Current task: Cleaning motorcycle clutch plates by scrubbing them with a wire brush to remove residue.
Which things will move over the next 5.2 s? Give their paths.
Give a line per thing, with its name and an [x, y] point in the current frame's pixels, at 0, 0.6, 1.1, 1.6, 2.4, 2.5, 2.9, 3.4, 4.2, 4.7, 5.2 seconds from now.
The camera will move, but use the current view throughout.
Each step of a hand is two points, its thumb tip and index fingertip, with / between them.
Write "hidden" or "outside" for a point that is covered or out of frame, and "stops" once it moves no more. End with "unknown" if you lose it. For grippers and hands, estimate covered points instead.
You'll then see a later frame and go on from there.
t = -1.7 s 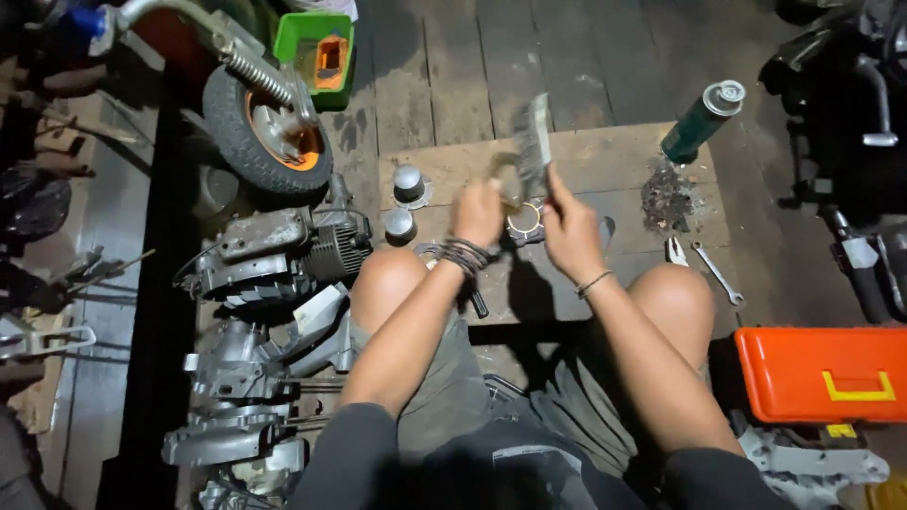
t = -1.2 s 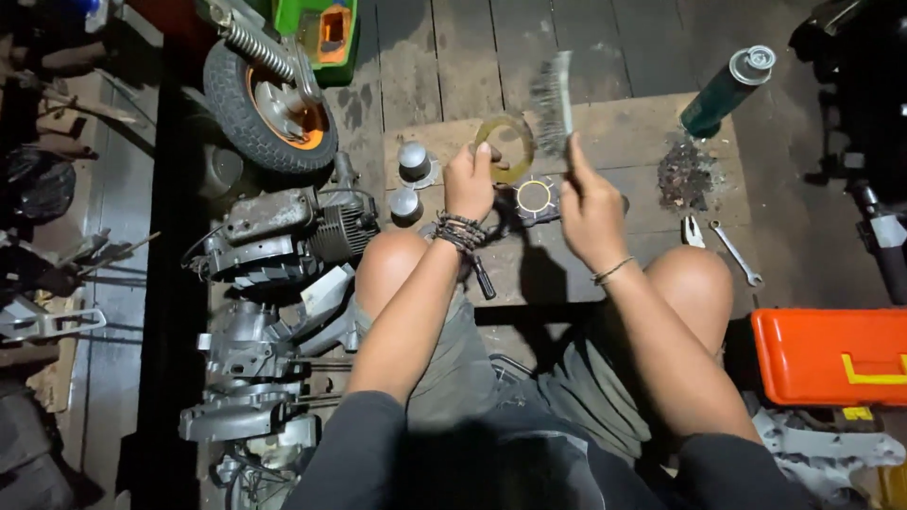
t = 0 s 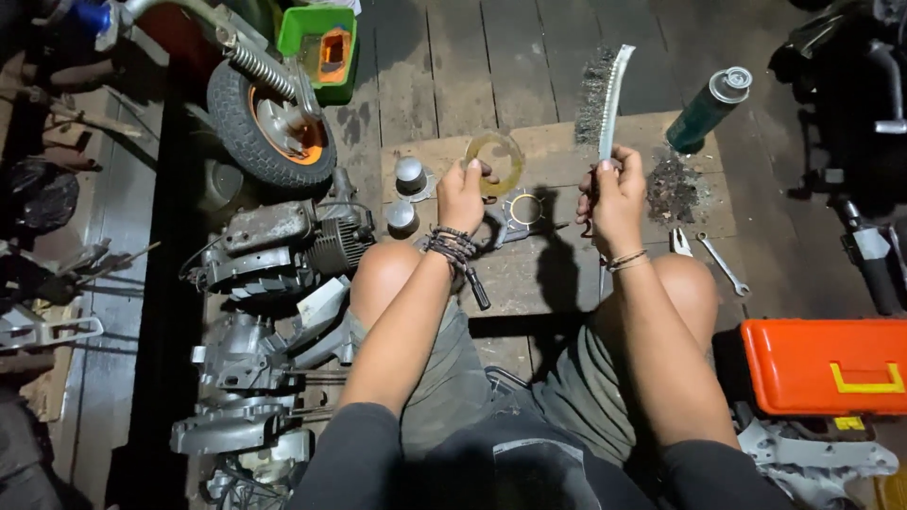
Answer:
wire brush: [605, 153] [596, 155] [561, 160] [540, 161] [578, 147] [550, 148] [571, 150] [565, 151] [593, 145] [585, 145] [595, 141]
yellowish clutch plate ring: [493, 164] [509, 176] [507, 172] [513, 175] [502, 160] [507, 162] [494, 170] [501, 175] [516, 174] stops
left hand: [476, 164]/[492, 174] [492, 173]/[505, 186] [488, 169]/[502, 181] [502, 177]/[503, 188] [483, 162]/[494, 169] [492, 161]/[500, 172] [481, 169]/[491, 177] [487, 174]/[492, 181] [500, 174]/[504, 181] stops
right hand: [610, 162]/[609, 148] [604, 160]/[593, 168] [563, 196]/[577, 152] [547, 205]/[549, 156] [574, 185]/[585, 133] [556, 196]/[557, 148] [567, 187]/[579, 139] [565, 195]/[572, 146] [592, 171]/[605, 126] [585, 176]/[595, 131] [593, 180]/[604, 131]

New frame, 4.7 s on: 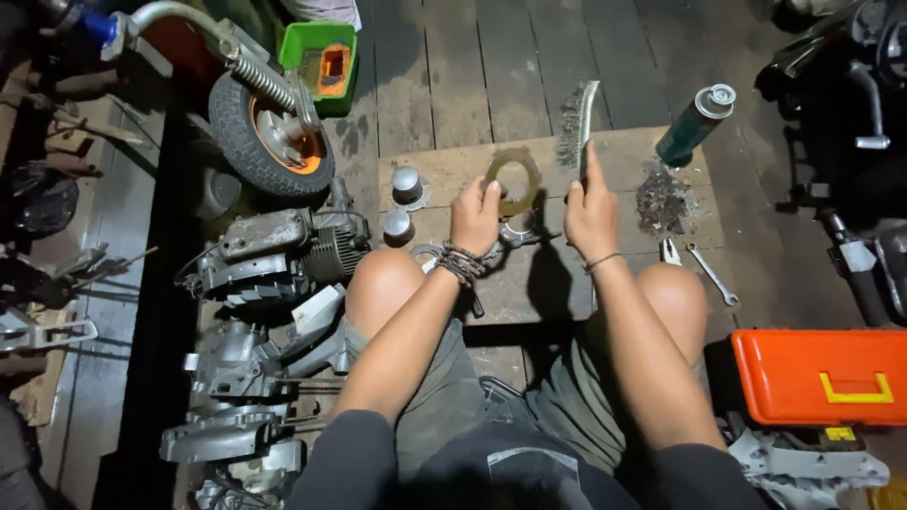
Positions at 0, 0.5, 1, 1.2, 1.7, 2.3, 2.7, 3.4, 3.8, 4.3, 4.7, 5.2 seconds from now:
wire brush: [582, 156] [593, 152] [539, 174] [555, 169] [554, 188] [590, 188] [607, 201] [640, 206] [641, 206] [666, 201] stops
yellowish clutch plate ring: [512, 181] [511, 185] [495, 195] [500, 196] [501, 182] [504, 192] [508, 193] [533, 195] [558, 198] [568, 200] [575, 211] [568, 213]
left hand: [495, 182]/[500, 187] [496, 182]/[503, 192] [480, 184]/[484, 201] [479, 180]/[487, 200] [479, 161]/[491, 192] [476, 162]/[487, 195] [488, 163]/[491, 191] [507, 168]/[517, 196] [533, 172]/[543, 199] [545, 175]/[554, 205] [557, 183]/[559, 214] [552, 190]/[555, 217]
right hand: [583, 185]/[592, 142] [591, 190]/[601, 143] [546, 208]/[546, 167] [565, 200]/[560, 165] [560, 211]/[557, 176] [601, 219]/[599, 186] [614, 217]/[615, 203] [648, 223]/[647, 210] [645, 226]/[644, 223] [666, 220]/[663, 213] [661, 221]/[662, 215] [653, 224]/[668, 196]

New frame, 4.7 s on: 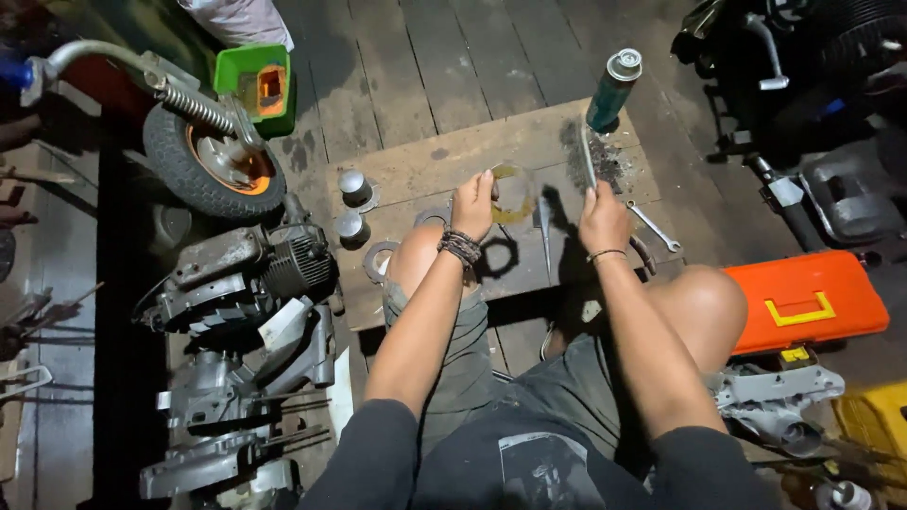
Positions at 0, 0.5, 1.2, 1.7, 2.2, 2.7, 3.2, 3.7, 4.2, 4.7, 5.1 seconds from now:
wire brush: [591, 178] [589, 173] [529, 176] [503, 171] [489, 158] [458, 162] [470, 155] [490, 150] [460, 169] [481, 152] [483, 150]
yellowish clutch plate ring: [509, 194] [503, 197] [478, 201] [451, 210] [441, 196] [437, 196] [437, 199] [447, 195] stops
left hand: [486, 170]/[495, 199] [484, 177]/[492, 203] [451, 181]/[461, 205] [422, 191]/[432, 216] [408, 180]/[428, 202] [408, 183]/[427, 205] [412, 182]/[430, 205] [416, 181]/[437, 203] [416, 178]/[436, 201] [413, 179]/[431, 196] [412, 177]/[430, 194]
right hand: [590, 193]/[592, 188] [583, 197]/[592, 169] [531, 201]/[526, 165] [507, 197]/[498, 164] [496, 191]/[486, 151] [474, 192]/[459, 158] [487, 186]/[471, 151] [502, 182]/[491, 143] [480, 202]/[460, 168] [494, 185]/[483, 145] [490, 186]/[482, 144]

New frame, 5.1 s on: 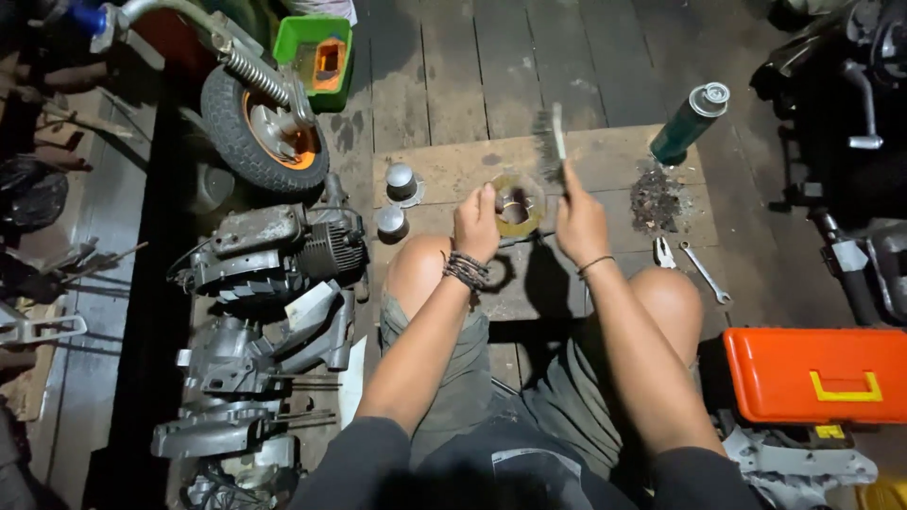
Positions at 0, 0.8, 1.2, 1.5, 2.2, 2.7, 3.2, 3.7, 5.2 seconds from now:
wire brush: [563, 167] [568, 167] [531, 185] [533, 187] [534, 188] [534, 189] [535, 189] [535, 189] [570, 178]
yellowish clutch plate ring: [516, 205] [508, 207] [512, 207] [514, 206] [516, 208] [517, 209] [517, 209] [517, 210] [498, 218]
left hand: [486, 185]/[500, 204] [481, 188]/[496, 211] [488, 189]/[501, 214] [490, 189]/[502, 213] [492, 188]/[505, 214] [491, 189]/[505, 214] [493, 191]/[505, 215] [490, 190]/[505, 216] [472, 198]/[487, 218]
right hand: [563, 205]/[563, 160] [568, 207]/[574, 162] [543, 223]/[536, 181] [545, 224]/[538, 181] [545, 225]/[538, 181] [546, 227]/[539, 185] [547, 226]/[539, 183] [546, 226]/[538, 183] [576, 216]/[575, 170]

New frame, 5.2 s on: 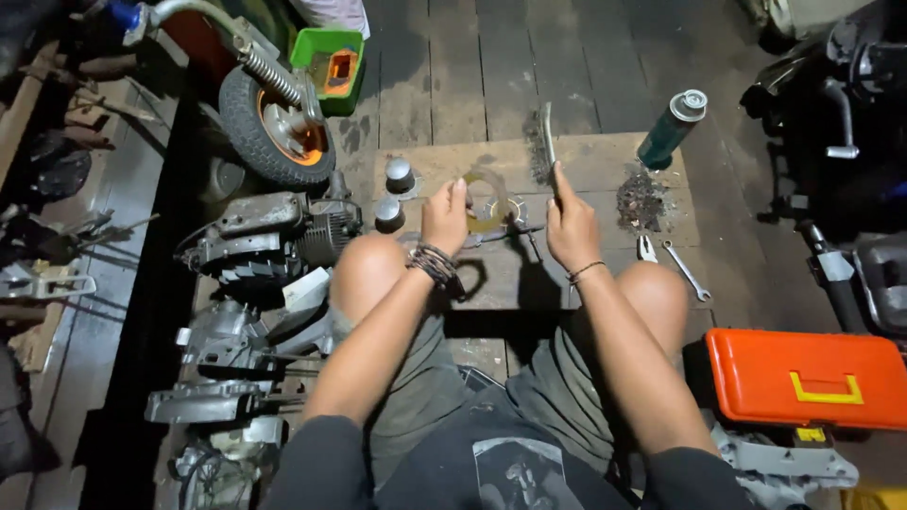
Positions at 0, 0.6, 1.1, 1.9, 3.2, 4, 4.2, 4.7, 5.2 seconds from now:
wire brush: [551, 170] [559, 157] [556, 160] [546, 169] [540, 190] [524, 187] [523, 191] [514, 197] [514, 198]
yellowish clutch plate ring: [482, 201] [467, 179] [438, 164] [465, 179] [450, 190] [458, 198] stops
left hand: [459, 180]/[473, 202] [445, 157]/[454, 185] [411, 141]/[420, 165] [439, 163]/[454, 183] [434, 162]/[437, 199] [444, 172]/[447, 205] stops
right hand: [556, 206]/[556, 163] [566, 197]/[563, 155] [567, 190]/[562, 158] [552, 172]/[570, 195] [545, 196]/[560, 202] [533, 194]/[547, 200] [528, 198]/[543, 201] [527, 203]/[543, 209] [525, 204]/[541, 211]

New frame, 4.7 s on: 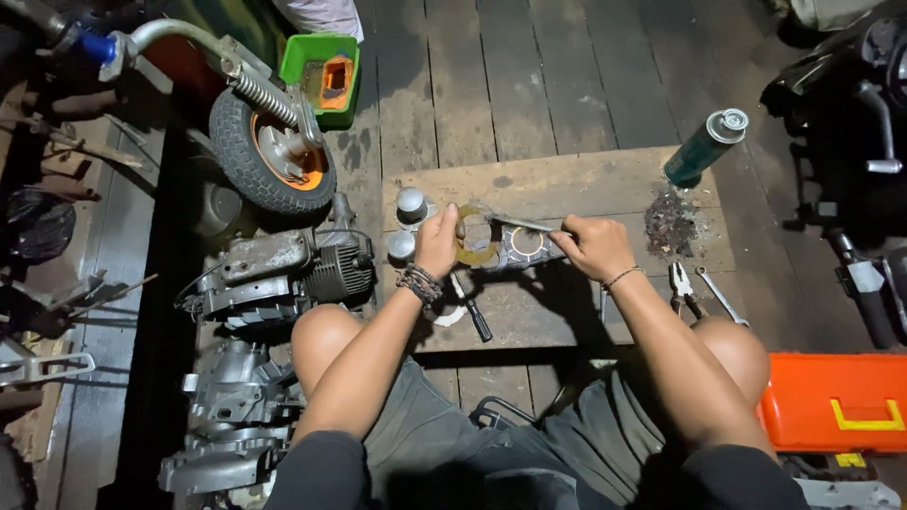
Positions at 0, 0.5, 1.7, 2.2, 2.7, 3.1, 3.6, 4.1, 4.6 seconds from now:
wire brush: [539, 227] [538, 227] [583, 209] [586, 203] [580, 207] [592, 201] [584, 194] [587, 202] [588, 207]
left hand: [451, 205]/[462, 237] [455, 207]/[466, 239] [440, 198]/[455, 234] [440, 202]/[453, 234] [447, 200]/[460, 233] [446, 197]/[457, 235] [444, 195]/[450, 221] [436, 194]/[449, 229] [454, 204]/[463, 242]
right hand: [555, 234]/[571, 236] [553, 234]/[569, 238] [595, 216]/[610, 218] [598, 213]/[612, 222] [592, 216]/[603, 223] [600, 210]/[611, 213] [593, 207]/[602, 212] [595, 210]/[609, 219] [592, 214]/[606, 223]

